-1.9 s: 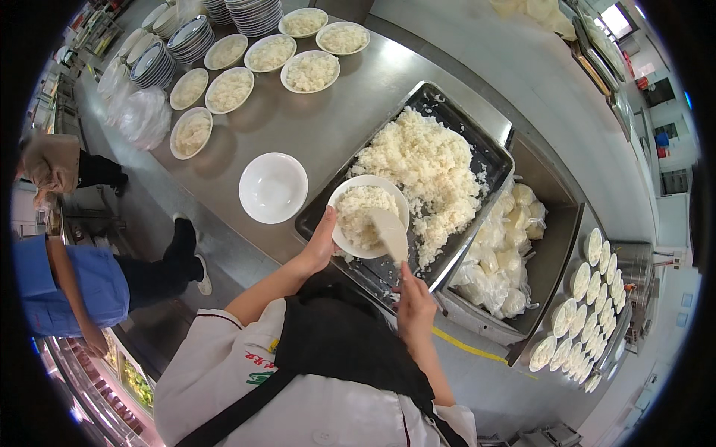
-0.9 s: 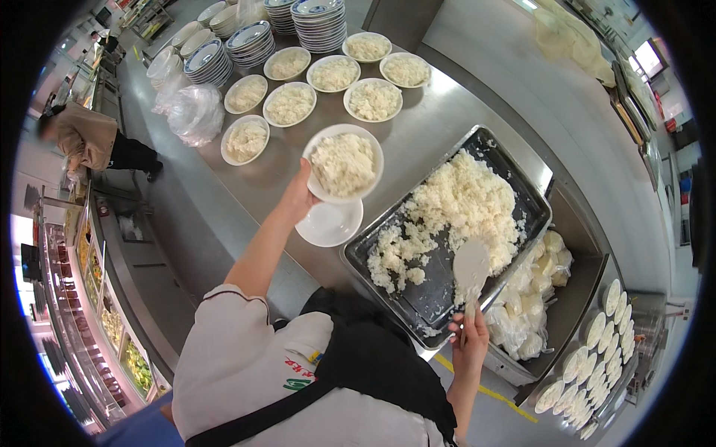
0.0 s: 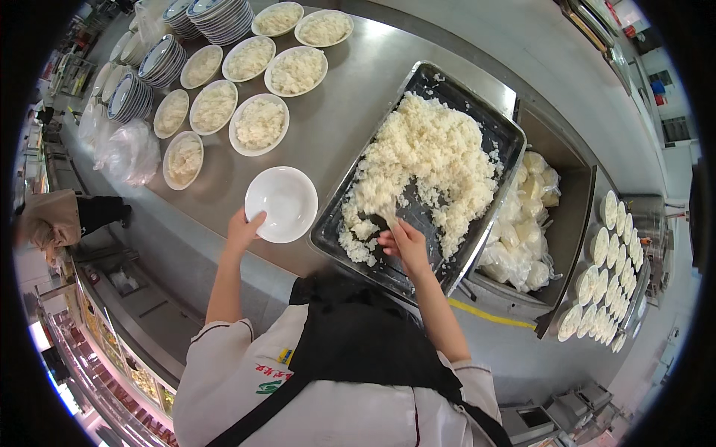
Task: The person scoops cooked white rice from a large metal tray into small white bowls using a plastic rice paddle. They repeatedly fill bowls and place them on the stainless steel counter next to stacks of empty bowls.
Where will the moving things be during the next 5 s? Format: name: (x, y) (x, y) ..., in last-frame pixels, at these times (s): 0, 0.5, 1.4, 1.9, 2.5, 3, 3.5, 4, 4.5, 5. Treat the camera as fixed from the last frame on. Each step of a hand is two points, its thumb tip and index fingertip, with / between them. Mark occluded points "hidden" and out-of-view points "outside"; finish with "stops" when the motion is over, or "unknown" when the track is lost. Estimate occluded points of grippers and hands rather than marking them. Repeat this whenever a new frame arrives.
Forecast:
plastic rice paddle: (386, 213) (408, 222) (454, 150) (420, 188) (401, 140) (480, 151) (469, 137) (450, 174) (476, 166) (509, 163)
small white bowl: (281, 205) (274, 209) (357, 251) (354, 250) (351, 251) (352, 251) (350, 252) (353, 251) stops
left hand: (262, 211)/(261, 206) (244, 218)/(241, 207) (317, 242)/(326, 238) (318, 248)/(326, 242) (318, 250)/(325, 244) (316, 249)/(322, 244) (307, 256)/(311, 256) (310, 251)/(316, 249) (312, 249)/(320, 245) (311, 247)/(319, 243)
right hand: (396, 226)/(390, 219) (419, 242)/(414, 226) (479, 176)/(472, 163) (452, 205)/(445, 196) (426, 152)/(424, 154) (510, 168)/(505, 165) (480, 137)/(480, 144) (489, 199)/(477, 184) (492, 172)/(490, 178) (522, 173)/(520, 169)

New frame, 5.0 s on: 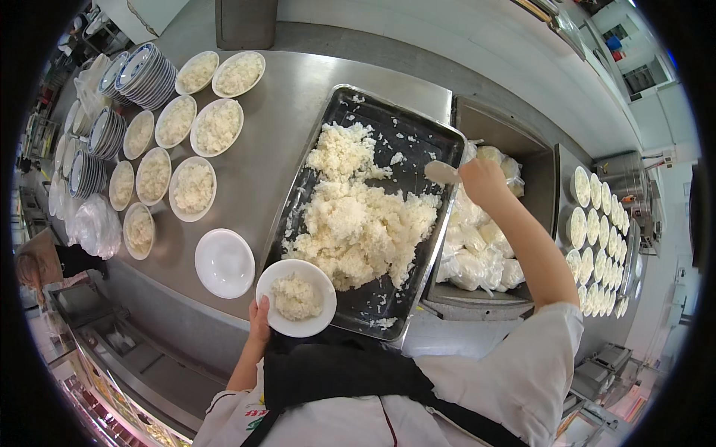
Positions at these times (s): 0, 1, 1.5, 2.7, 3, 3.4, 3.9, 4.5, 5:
plastic rice paddle: (449, 174) (414, 134) (349, 176) (351, 163) (382, 111) (380, 119) (444, 174) (442, 209) (415, 236)
left hand: (263, 297)/(272, 291) (260, 294)/(271, 288) (265, 302)/(275, 300) (270, 302)/(279, 299) (269, 301)/(278, 298) (267, 299)/(275, 295) (264, 299)/(270, 295) (254, 297)/(275, 288) (260, 290)/(280, 278)
right hand: (465, 182)/(463, 178) (443, 142)/(443, 145) (371, 176)/(366, 176) (380, 163)/(375, 161) (414, 125)/(409, 125) (412, 127)/(404, 123) (470, 188)/(467, 185) (457, 218)/(456, 219) (424, 234)/(420, 240)

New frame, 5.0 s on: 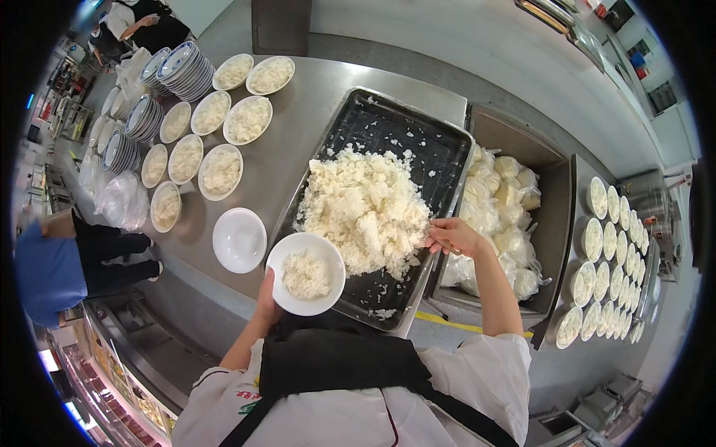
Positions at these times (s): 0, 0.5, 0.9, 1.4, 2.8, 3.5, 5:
plastic rice paddle: (423, 230) (392, 213) (361, 240) (445, 204) (369, 231) (332, 258) (386, 257)
small white bowl: (305, 274) (336, 234) (344, 234) (297, 250) (340, 240) (337, 245) (319, 305)
left hand: (270, 267)/(290, 260) (299, 231)/(313, 219) (302, 231)/(332, 221) (262, 251)/(288, 239) (304, 235)/(324, 223) (293, 239)/(324, 230) (261, 291)/(288, 268)
right hand: (431, 228)/(427, 234) (406, 235)/(402, 219) (390, 287)/(373, 260) (451, 234)/(450, 219) (391, 282)/(378, 256) (366, 307)/(353, 280) (461, 242)/(471, 232)

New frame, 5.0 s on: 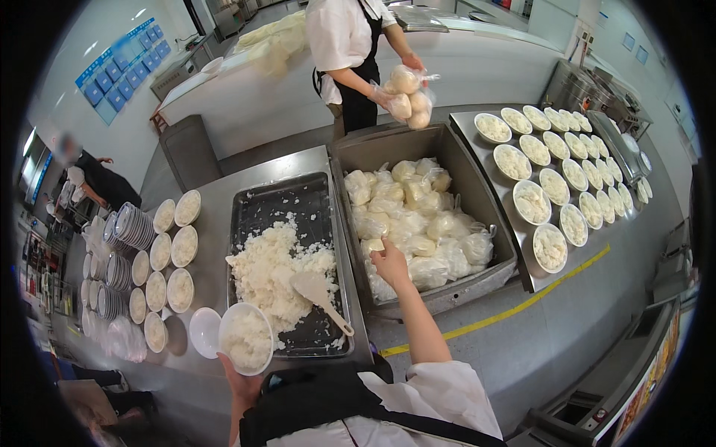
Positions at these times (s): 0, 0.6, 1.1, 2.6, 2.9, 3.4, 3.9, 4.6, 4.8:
plastic rice paddle: (320, 298) (323, 293) (330, 286) (343, 271) (354, 274) (346, 225) (297, 252) (281, 252) (263, 279)
small white bowl: (246, 339) (236, 344) (219, 355) (180, 335) stops
small white bowl: (205, 332) (205, 332) (205, 332) (205, 332) (205, 332) (202, 341) (218, 328) (226, 281) (240, 282)
left hand: (218, 351)/(236, 331) (213, 357)/(229, 337) (202, 370)/(216, 350) (185, 359)/(193, 351) (201, 356)/(209, 351) (218, 365)/(217, 361) (231, 358)/(229, 349) (221, 298)/(226, 293) (228, 299)/(241, 290)
right hand: (375, 252)/(383, 240) (339, 311)/(340, 293) (337, 318)/(330, 300) (336, 299)/(343, 286) (352, 301)/(358, 286) (347, 225)/(349, 223) (286, 242)/(287, 243) (275, 256)/(270, 248) (269, 284)/(255, 277)

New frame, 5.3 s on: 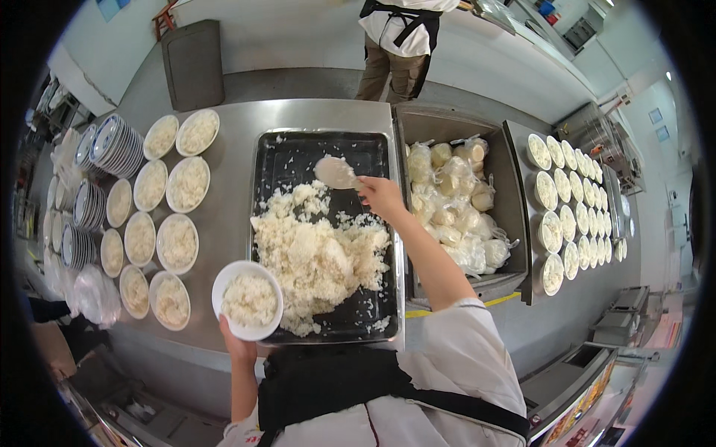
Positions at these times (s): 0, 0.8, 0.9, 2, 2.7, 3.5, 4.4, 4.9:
plastic rice paddle: (343, 177) (338, 241) (339, 238) (330, 261) (375, 264) (351, 262) (327, 303) (348, 277)
small white bowl: (247, 301) (234, 293) (233, 295) (264, 282) (246, 309) (291, 288) (307, 290) (314, 305)
left hand: (221, 313)/(234, 296) (209, 313)/(220, 297) (210, 313)/(220, 296) (239, 293)/(255, 275) (224, 320)/(239, 303) (262, 293)/(269, 277) (274, 290)/(288, 277) (286, 300)/(293, 285)
right hand: (362, 191)/(357, 182) (348, 239)/(339, 236) (349, 238)/(340, 234) (369, 298)/(355, 277) (390, 260)/(384, 252) (374, 287)/(367, 267) (370, 330)/(354, 318) (383, 300)/(369, 288)

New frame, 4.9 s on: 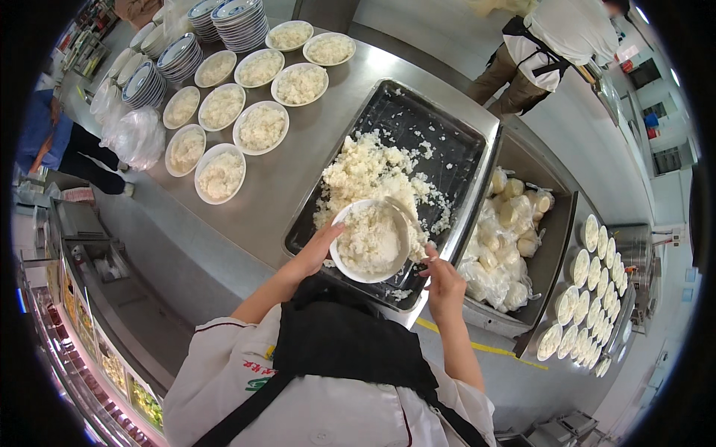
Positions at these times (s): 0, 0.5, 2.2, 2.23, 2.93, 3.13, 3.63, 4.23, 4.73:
plastic rice paddle: (414, 231) (402, 223) (406, 260) (407, 261) (420, 268) (417, 271) (411, 279) (415, 275) (422, 262)
small white bowl: (369, 240) (363, 245) (237, 199) (241, 195) (286, 105) (308, 83) (345, 68) (353, 65) (353, 65)
left hand: (341, 224)/(350, 218) (332, 227)/(346, 228) (252, 201)/(259, 193) (255, 198)/(262, 190) (296, 136)/(292, 127) (307, 120)/(304, 113) (337, 97)/(334, 93) (348, 164)/(347, 162) (329, 177)/(327, 169)
right hand: (431, 267)/(426, 250) (428, 267)/(426, 250) (413, 294)/(421, 276) (415, 295)/(422, 277) (431, 292)/(434, 287) (426, 296)/(425, 295) (416, 301)/(418, 299) (421, 302)/(428, 297) (433, 292)/(434, 288)

